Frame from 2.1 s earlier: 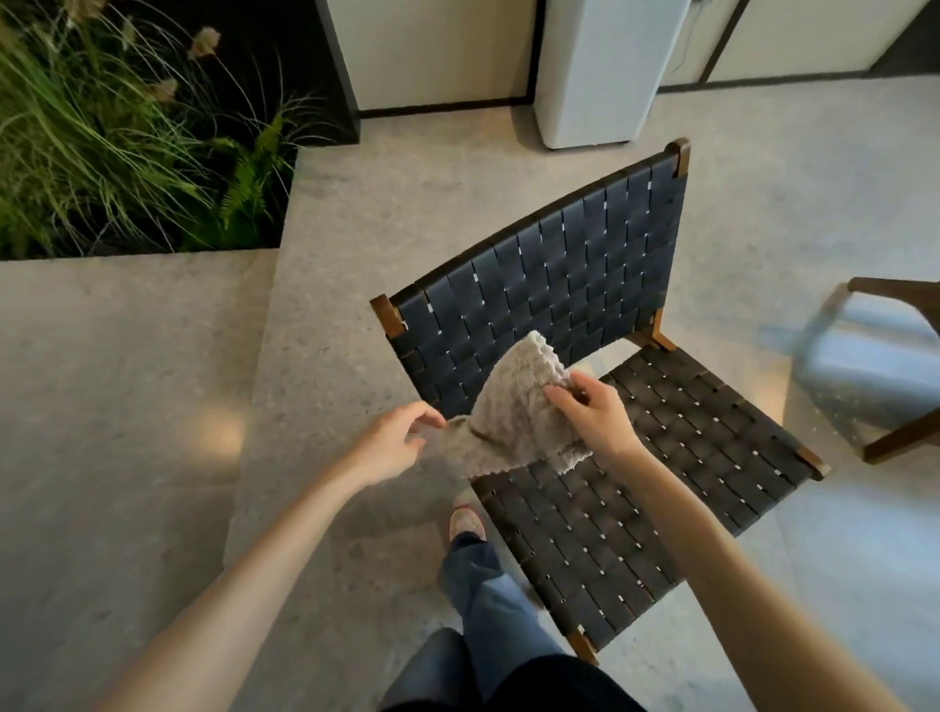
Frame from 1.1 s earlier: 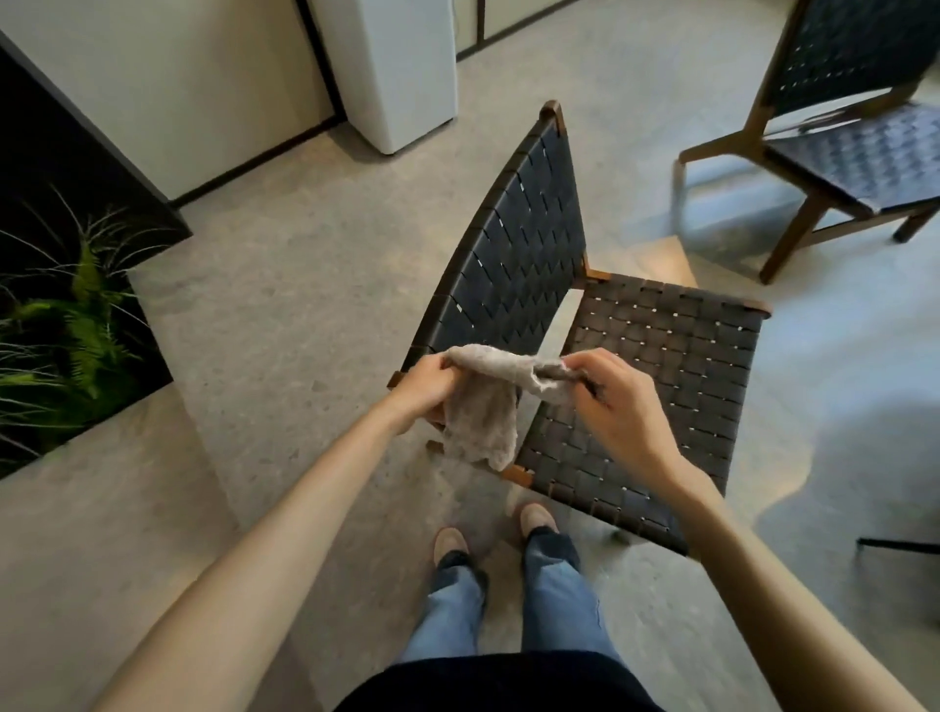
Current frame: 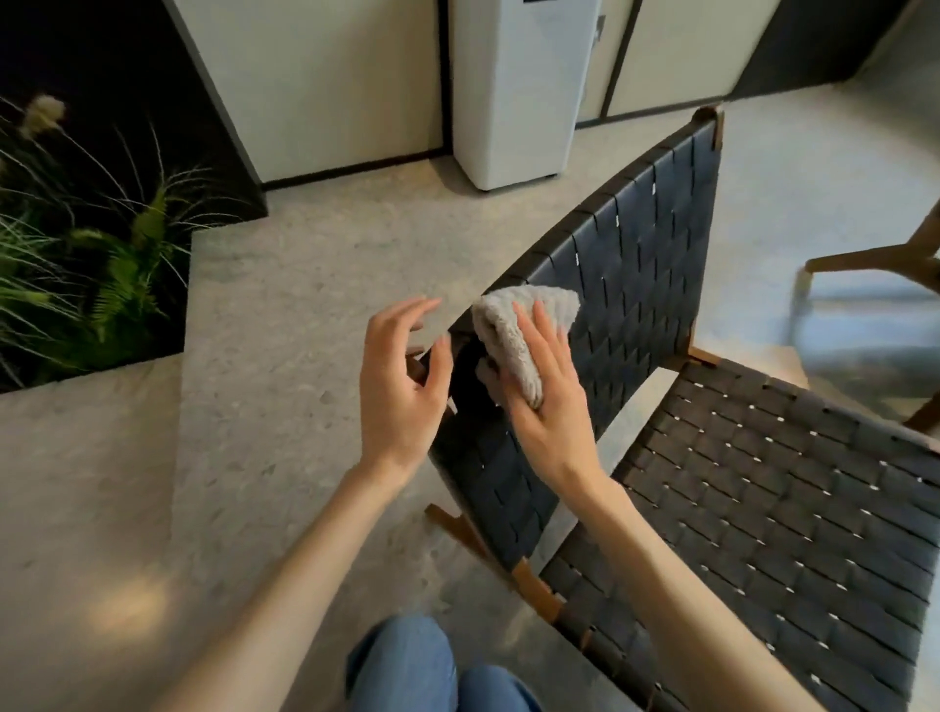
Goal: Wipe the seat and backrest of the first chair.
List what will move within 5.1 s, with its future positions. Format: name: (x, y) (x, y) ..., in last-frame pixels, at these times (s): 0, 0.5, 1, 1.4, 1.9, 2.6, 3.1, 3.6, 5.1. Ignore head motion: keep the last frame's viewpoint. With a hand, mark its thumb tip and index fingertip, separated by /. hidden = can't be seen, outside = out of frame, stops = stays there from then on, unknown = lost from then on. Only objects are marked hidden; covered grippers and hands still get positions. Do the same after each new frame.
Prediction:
gray cleaning cloth: (521, 335) (493, 357) (517, 436) (491, 417) (514, 479) (513, 511) (554, 516) (505, 400) (550, 454)
left hand: (445, 335)/(438, 303) (426, 384)/(409, 347) (440, 439)/(423, 401) (438, 447)/(427, 398) (449, 478)/(435, 422) (463, 501)/(441, 444) (468, 510)/(437, 454) (473, 454)/(413, 424) (501, 456)/(485, 422)
right hand: (504, 369)/(518, 308) (478, 365)/(473, 320) (499, 449)/(497, 417) (475, 435)/(468, 403) (504, 488)/(502, 459) (495, 530)/(493, 507) (535, 527)/(542, 504) (490, 421)/(487, 387) (529, 467)/(537, 441)

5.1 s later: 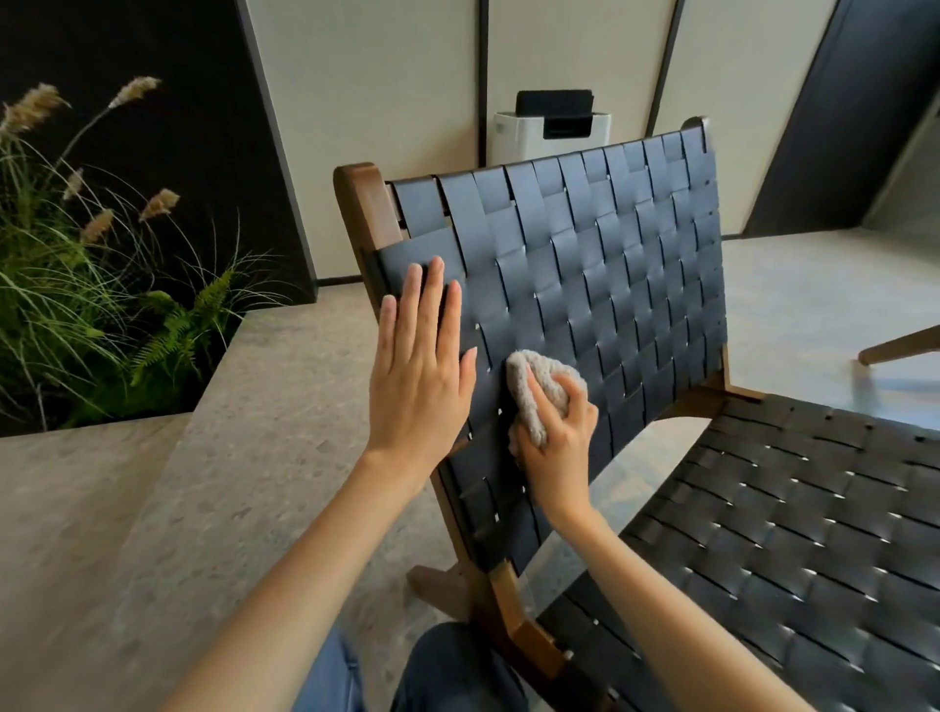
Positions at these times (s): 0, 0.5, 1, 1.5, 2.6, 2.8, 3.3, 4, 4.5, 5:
gray cleaning cloth: (540, 393) (580, 406) (531, 221) (584, 445) (587, 325) (568, 238) (607, 388) (573, 174) (621, 336) (766, 472)
left hand: (468, 340)/(446, 275) (497, 350)/(485, 282) (489, 284)/(478, 210) (504, 312)/(508, 259) (518, 229)/(516, 170) (521, 225)/(519, 162) (528, 236)/(521, 171) (545, 208)/(539, 146) (564, 233)/(565, 173) (695, 391)/(699, 343)
right hand: (517, 420)/(522, 367) (568, 418)/(590, 382) (508, 231)/(516, 187) (566, 470)/(578, 424) (571, 338)/(581, 294) (555, 256)/(562, 199) (588, 404)/(605, 361) (561, 177)/(567, 134) (603, 347)/(621, 317) (770, 480)/(765, 440)

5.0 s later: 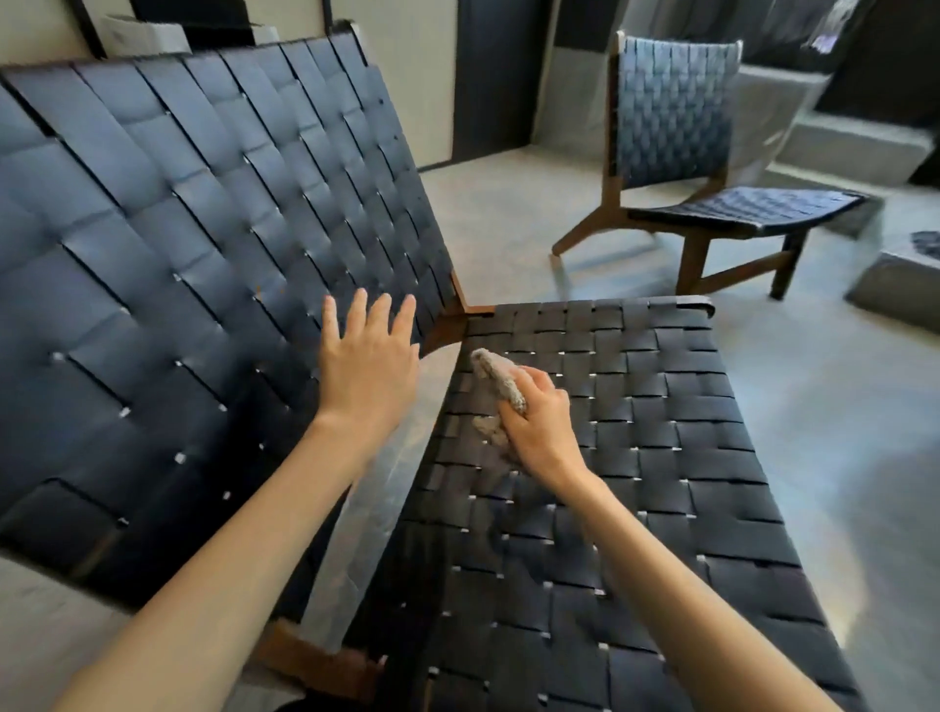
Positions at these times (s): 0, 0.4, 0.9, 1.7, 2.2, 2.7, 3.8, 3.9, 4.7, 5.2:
gray cleaning cloth: (499, 389) (630, 468) (584, 468) (512, 451) (363, 408) (164, 107) (275, 179) (245, 115) (379, 310) (279, 104)
left hand: (416, 338)/(406, 284) (515, 413)/(510, 374) (471, 469)/(464, 431) (433, 440)/(425, 401) (252, 399)/(259, 335) (153, 236)/(89, 122) (224, 208)/(199, 120) (219, 199)/(190, 110) (271, 238)/(257, 165) (276, 188)/(238, 106)
right hand: (504, 395)/(492, 359) (591, 474)/(585, 435) (544, 488)/(537, 446) (514, 451)/(500, 429) (360, 394)/(365, 375) (145, 105)/(149, 61) (277, 176)/(285, 147) (238, 116)/(243, 83) (380, 306)/(386, 292) (276, 114)/(277, 77)

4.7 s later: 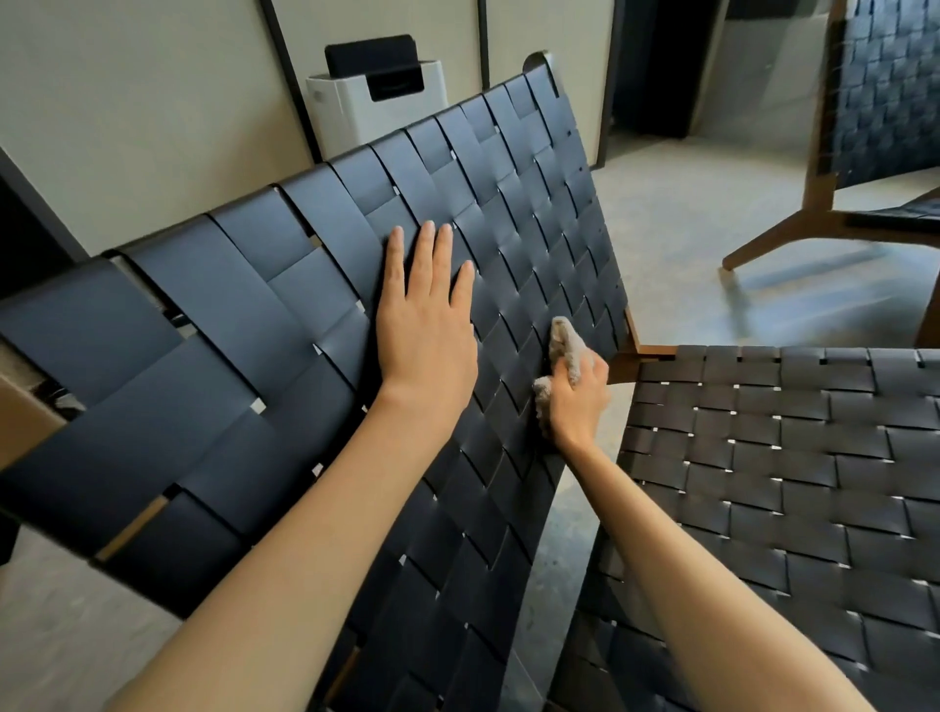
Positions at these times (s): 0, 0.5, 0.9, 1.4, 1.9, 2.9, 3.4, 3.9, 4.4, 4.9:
gray cleaning cloth: (561, 364) (484, 160) (571, 332) (547, 250) (537, 188) (610, 299) (537, 86) (566, 143) (606, 260) (536, 172)
left hand: (482, 310)/(475, 236) (485, 254)/(460, 175) (515, 295)/(512, 230) (518, 282)/(511, 214) (520, 254)/(509, 184) (542, 257)/(544, 201) (528, 226)/(526, 163) (531, 219)/(528, 165) (528, 232)/(527, 178) (511, 267)/(505, 200)
right hand: (564, 362)/(568, 343) (482, 170)/(485, 132) (570, 337)/(577, 313) (555, 257)/(554, 227) (539, 200)/(538, 169) (621, 288)/(622, 280) (544, 109)/(538, 57) (561, 147)/(564, 134) (613, 255)/(609, 252) (539, 164)/(538, 148)

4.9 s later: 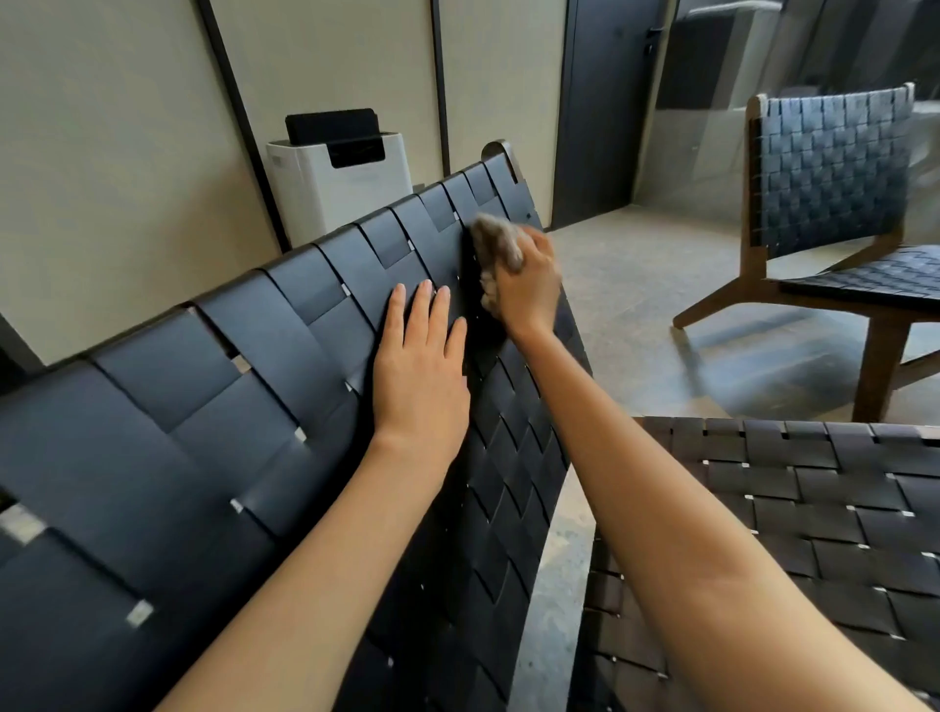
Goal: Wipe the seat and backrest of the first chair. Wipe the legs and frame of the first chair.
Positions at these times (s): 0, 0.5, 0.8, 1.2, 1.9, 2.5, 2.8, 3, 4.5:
gray cleaning cloth: (498, 255) (544, 520) (537, 637) (548, 654) outside hidden hidden hidden hidden
left hand: (475, 361)/(467, 292) (458, 525)/(457, 444) (459, 652)/(453, 553) (466, 665)/(464, 579) (654, 699)/(605, 564) unknown
right hand: (501, 249)/(500, 233) (550, 514)/(546, 511) (535, 606)/(529, 600) (538, 606)/(531, 598) outside unknown

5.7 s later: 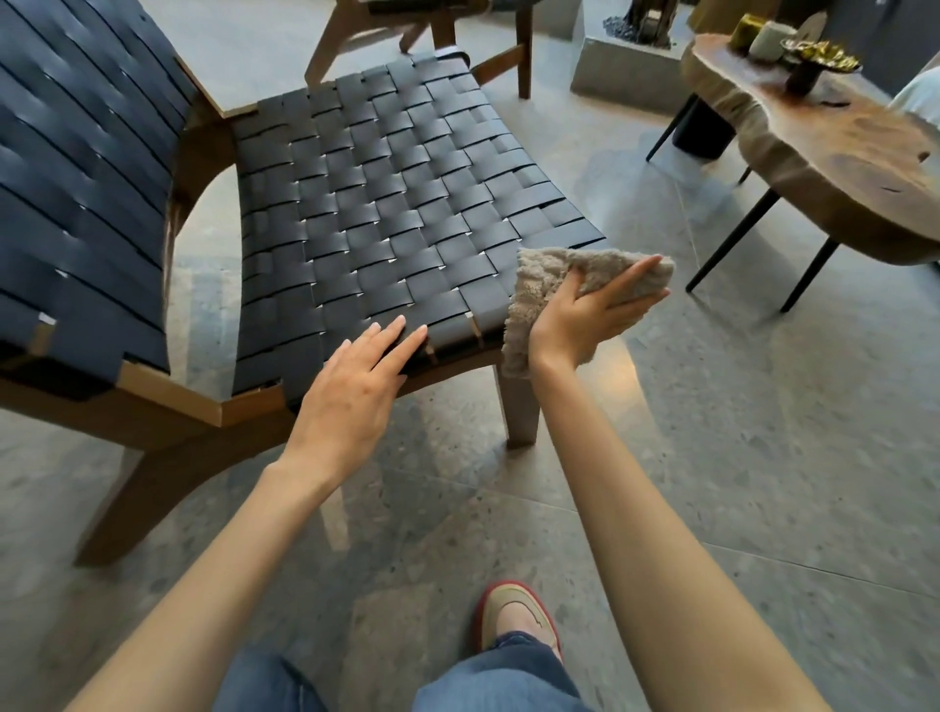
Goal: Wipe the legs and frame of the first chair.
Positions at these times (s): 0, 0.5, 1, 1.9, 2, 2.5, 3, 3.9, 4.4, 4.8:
gray cleaning cloth: (570, 298) (411, 357) (421, 352) (257, 397) (261, 397) (282, 398) (110, 528) (92, 614) (146, 450) (162, 428)
left hand: (399, 374)/(416, 321) (352, 427)/(319, 365) (421, 395)/(411, 328) (240, 430)/(250, 387) (247, 430)/(255, 384) (271, 439)/(251, 387) (194, 570)/outside (34, 541)/(30, 513) (17, 457)/(3, 446) (185, 435)/(87, 412)
right hand: (573, 263)/(647, 261) (401, 349)/(471, 309) (487, 391)/(471, 313) (285, 403)/(263, 370) (298, 399)/(282, 371) (368, 403)/(335, 342) (191, 481)/(114, 483) (137, 521)/(111, 535) (170, 407)/(159, 386) (207, 424)/(192, 395)

